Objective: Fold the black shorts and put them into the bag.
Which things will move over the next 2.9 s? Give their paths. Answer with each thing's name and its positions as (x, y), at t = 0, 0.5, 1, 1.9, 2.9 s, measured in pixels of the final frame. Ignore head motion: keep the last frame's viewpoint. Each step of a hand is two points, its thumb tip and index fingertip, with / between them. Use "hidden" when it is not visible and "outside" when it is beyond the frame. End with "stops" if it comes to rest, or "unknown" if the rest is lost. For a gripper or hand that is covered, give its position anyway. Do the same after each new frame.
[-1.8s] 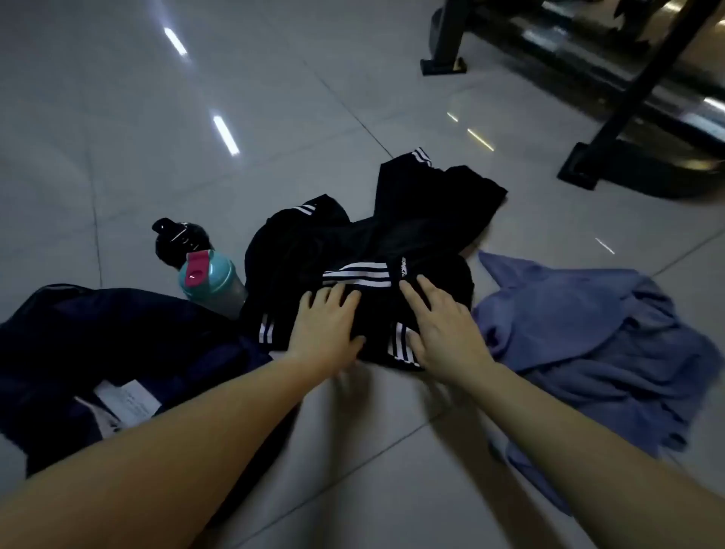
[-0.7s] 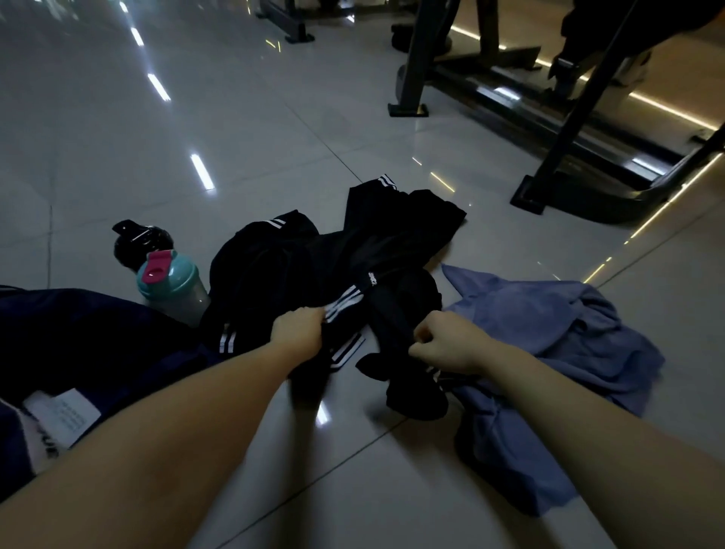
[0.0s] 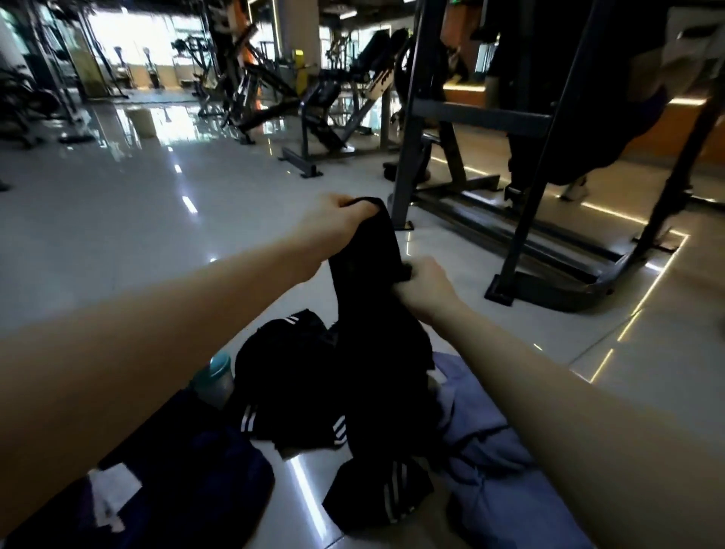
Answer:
black shorts with white stripes: (379, 334) (371, 395) (422, 436) (400, 388) (435, 395)
left hand: (374, 204)/(373, 220) (251, 156)/(260, 177) (428, 300)/(406, 270) (407, 229)/(414, 232) (384, 233)/(384, 242)
right hand: (391, 286)/(393, 289) (447, 281)/(445, 297) (457, 226)/(442, 232) (420, 286)/(414, 273) (508, 249)/(498, 253)

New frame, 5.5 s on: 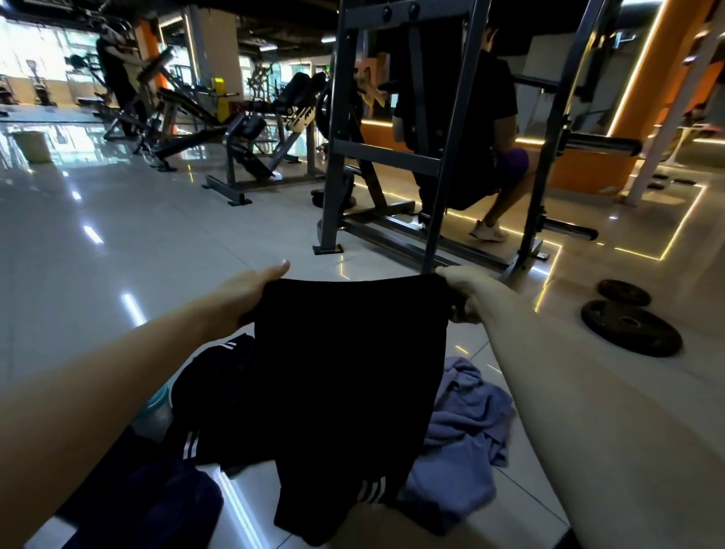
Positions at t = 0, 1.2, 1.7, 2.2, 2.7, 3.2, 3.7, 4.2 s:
black shorts with white stripes: (351, 385) (338, 382) (337, 348) (338, 365) (321, 309) outside outside outside
left hand: (292, 267)/(298, 299) (256, 289)/(263, 289) (251, 281)/(260, 288) (253, 252)/(260, 255) (218, 286)/(229, 278) outside outside (260, 548)/(267, 545)
right hand: (435, 275)/(434, 290) (420, 278)/(409, 281) (434, 272)/(419, 276) (417, 255)/(410, 256) (402, 272)/(395, 269) outside outside (416, 526)/(412, 517)

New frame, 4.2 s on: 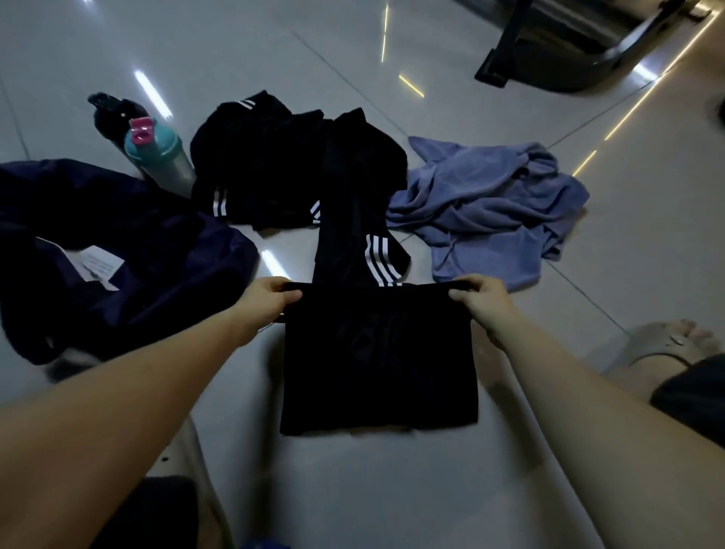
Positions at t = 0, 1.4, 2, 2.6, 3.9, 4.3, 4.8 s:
black shorts with white stripes: (379, 357) (376, 345) (381, 346) (386, 346) (418, 350) (441, 349) (435, 349)
left hand: (297, 295)/(304, 294) (369, 347)/(356, 305) (313, 353)/(288, 351) (323, 337)/(309, 331) (377, 282)/(366, 279) (447, 287)/(422, 267) (451, 367)/(434, 312)
right hand: (453, 296)/(450, 289) (381, 349)/(389, 310) (357, 408)/(357, 365) (323, 410)/(338, 365) (405, 366)/(410, 365) (467, 377)/(468, 371) (472, 386)/(482, 387)

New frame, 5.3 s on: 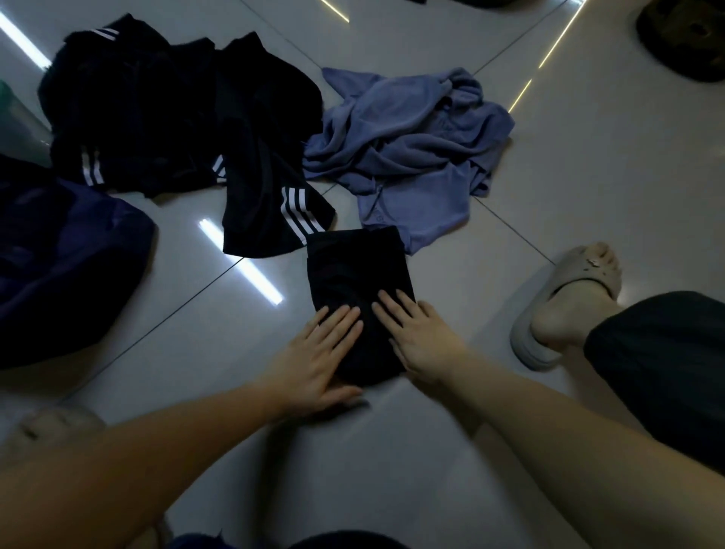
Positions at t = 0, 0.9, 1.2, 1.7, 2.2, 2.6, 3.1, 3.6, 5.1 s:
black shorts with white stripes: (360, 300) (355, 304) (352, 294) (351, 279) (349, 279) (359, 283) (342, 288) (330, 290) (1, 99)
left hand: (360, 383)/(358, 320) (331, 339)/(334, 328) (326, 338)/(326, 313) (309, 269)/(320, 267) (318, 254)/(310, 241) (358, 290)/(347, 253) (325, 292)/(298, 264) (338, 270)/(325, 283) outside/(17, 153)
right hand: (391, 341)/(378, 305) (399, 350)/(385, 331) (386, 318)/(407, 317) (377, 259)/(391, 276) (375, 244)/(391, 257) (377, 247)/(380, 227) (355, 300)/(363, 265) (342, 314)/(352, 289) outside

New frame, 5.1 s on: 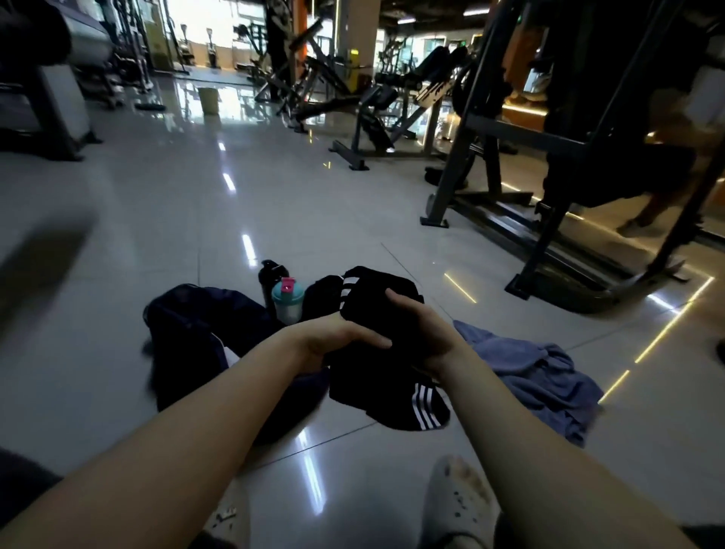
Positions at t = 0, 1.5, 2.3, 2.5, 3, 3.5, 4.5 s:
black shorts with white stripes: (379, 317) (267, 334) (251, 360) (219, 360) (211, 421) (210, 441) (204, 442)
navy duffel bag: (221, 351) (239, 374) (232, 390) (227, 391) (226, 402) (217, 421) (222, 414)
left hand: (388, 347)/(391, 336) (236, 354)/(205, 365) (175, 403)/(139, 363) (176, 422)/(163, 426) (166, 427)/(169, 422) (123, 459)/(99, 474) (156, 499)/(146, 511)
right hand: (389, 292)/(365, 307) (277, 340)/(271, 339) (265, 364)/(262, 361) (221, 367)/(214, 361) (210, 420)/(197, 420) (212, 442)/(203, 432) (211, 434)/(202, 428)

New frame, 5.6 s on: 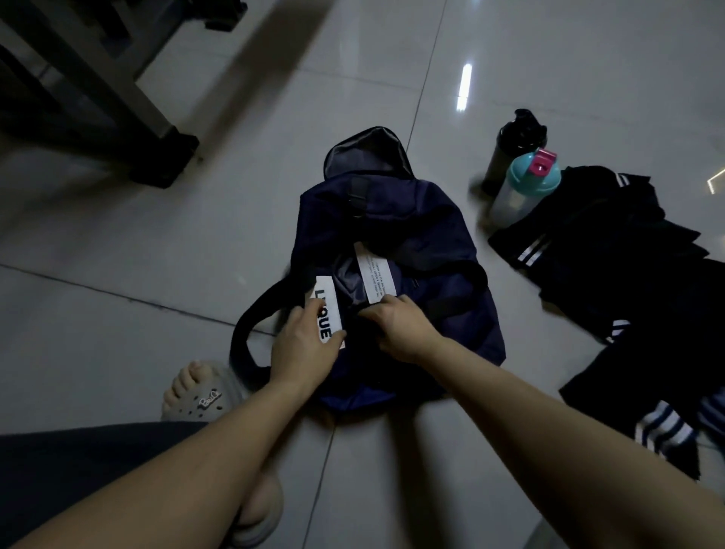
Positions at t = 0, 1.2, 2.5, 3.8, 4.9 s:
black shorts with white stripes: (372, 334) (375, 328) (375, 328) (375, 328) (352, 306)
left hand: (346, 332)/(325, 304) (359, 352)/(361, 316) (371, 404)/(372, 310) (333, 303)/(325, 282) (301, 223)/(284, 244)
right hand: (372, 332)/(356, 313) (464, 315)/(466, 310) (440, 312)/(444, 318) (437, 279)/(447, 278) (339, 284)/(331, 275)

